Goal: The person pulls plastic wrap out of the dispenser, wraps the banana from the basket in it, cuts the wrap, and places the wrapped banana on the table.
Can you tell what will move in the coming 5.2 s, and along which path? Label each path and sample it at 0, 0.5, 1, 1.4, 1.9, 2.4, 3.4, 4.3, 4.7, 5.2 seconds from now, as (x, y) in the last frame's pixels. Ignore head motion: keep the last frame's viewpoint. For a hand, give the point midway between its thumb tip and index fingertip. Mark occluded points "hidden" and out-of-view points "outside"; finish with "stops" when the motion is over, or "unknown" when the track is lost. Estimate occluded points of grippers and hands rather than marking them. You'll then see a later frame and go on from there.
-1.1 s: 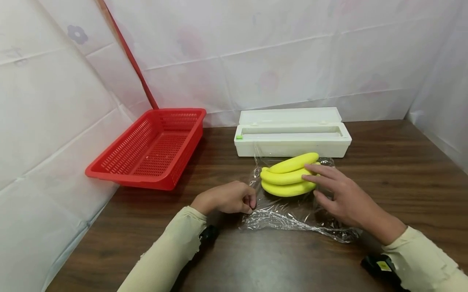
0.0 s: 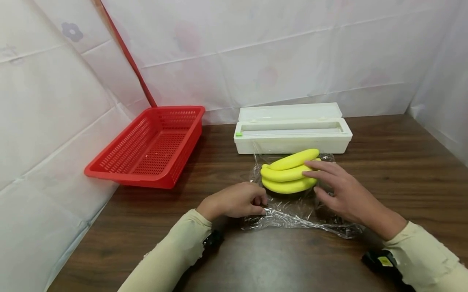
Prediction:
sheet of clear plastic wrap: (295, 200) (295, 200) (295, 200) (295, 200) (295, 200) (297, 199) (296, 199) (293, 186) (292, 184) (292, 180)
left hand: (259, 211) (262, 214) (262, 214) (266, 213) (267, 215) (265, 207) (267, 219) (257, 197) (255, 188) (245, 173)
right hand: (305, 182) (305, 182) (305, 182) (305, 183) (304, 183) (304, 183) (302, 192) (299, 197) (302, 193) (304, 192)

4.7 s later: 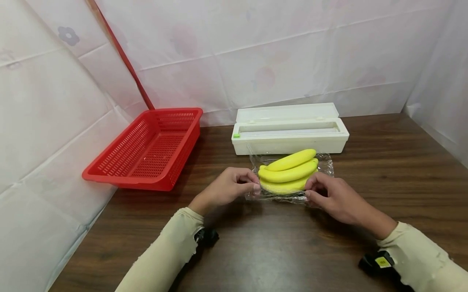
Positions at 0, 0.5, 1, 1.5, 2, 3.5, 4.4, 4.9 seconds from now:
sheet of clear plastic wrap: (290, 184) (290, 180) (290, 181) (289, 180) (288, 179) (294, 176) (290, 176) (278, 177)
left hand: (253, 189) (243, 174) (245, 187) (246, 186) (248, 182) (253, 181) (250, 183) (248, 182)
right hand: (300, 193) (302, 192) (304, 189) (303, 185) (304, 185) (258, 194) (271, 189) (281, 180)

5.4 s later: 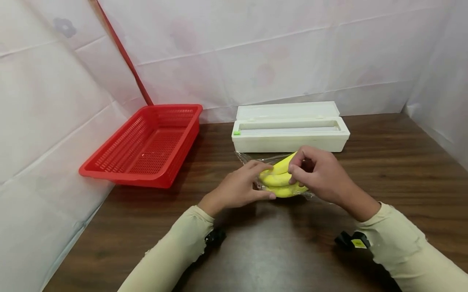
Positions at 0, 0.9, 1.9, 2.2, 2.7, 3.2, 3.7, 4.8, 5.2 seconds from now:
sheet of clear plastic wrap: (283, 177) (294, 180) (292, 178) (292, 177) (292, 176) (290, 174) (288, 172) (288, 169) (289, 169)
left hand: (268, 181) (262, 174) (264, 168) (259, 165) (250, 160) (245, 157) (239, 154) (239, 145) (242, 139)
right hand: (287, 171) (288, 167) (304, 195) (312, 197) (317, 190) (322, 178) (319, 180) (329, 164) (320, 156)

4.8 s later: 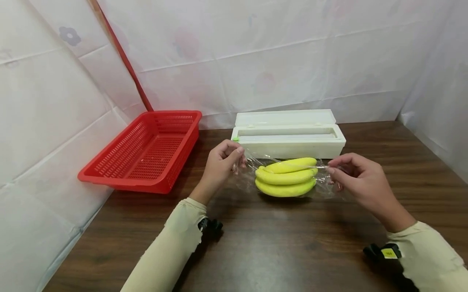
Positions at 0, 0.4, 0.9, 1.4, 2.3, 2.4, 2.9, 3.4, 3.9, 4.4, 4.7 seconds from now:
left hand: (237, 150) (241, 145) (247, 157) (247, 157) (262, 170) (261, 170) (260, 167) stops
right hand: (325, 169) (317, 162) (312, 160) (310, 161) (308, 163) (307, 165) (306, 168) (309, 163) stops

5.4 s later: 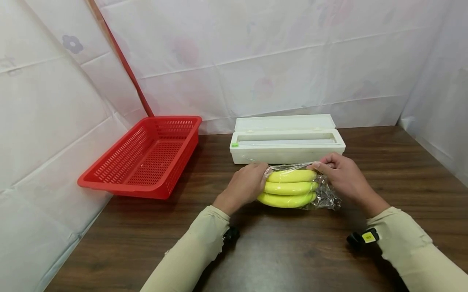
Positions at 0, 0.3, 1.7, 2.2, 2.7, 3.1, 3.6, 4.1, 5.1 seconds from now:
right hand: (311, 167) (311, 165) (312, 173) (320, 179) (324, 161) (311, 165) (311, 169) (310, 163) (308, 174)

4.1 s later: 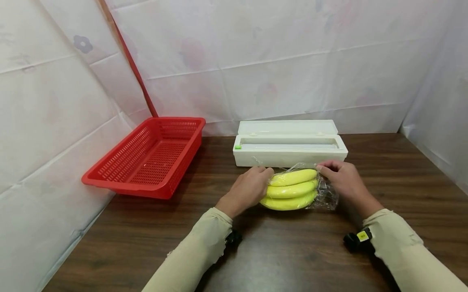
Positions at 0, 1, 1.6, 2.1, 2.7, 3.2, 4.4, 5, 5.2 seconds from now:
left hand: (261, 181) (261, 180) (264, 179) (262, 178) (262, 177) (255, 168) (251, 178) stops
right hand: (312, 167) (310, 178) (313, 175) (306, 174) (299, 178) (300, 177) (298, 182) stops

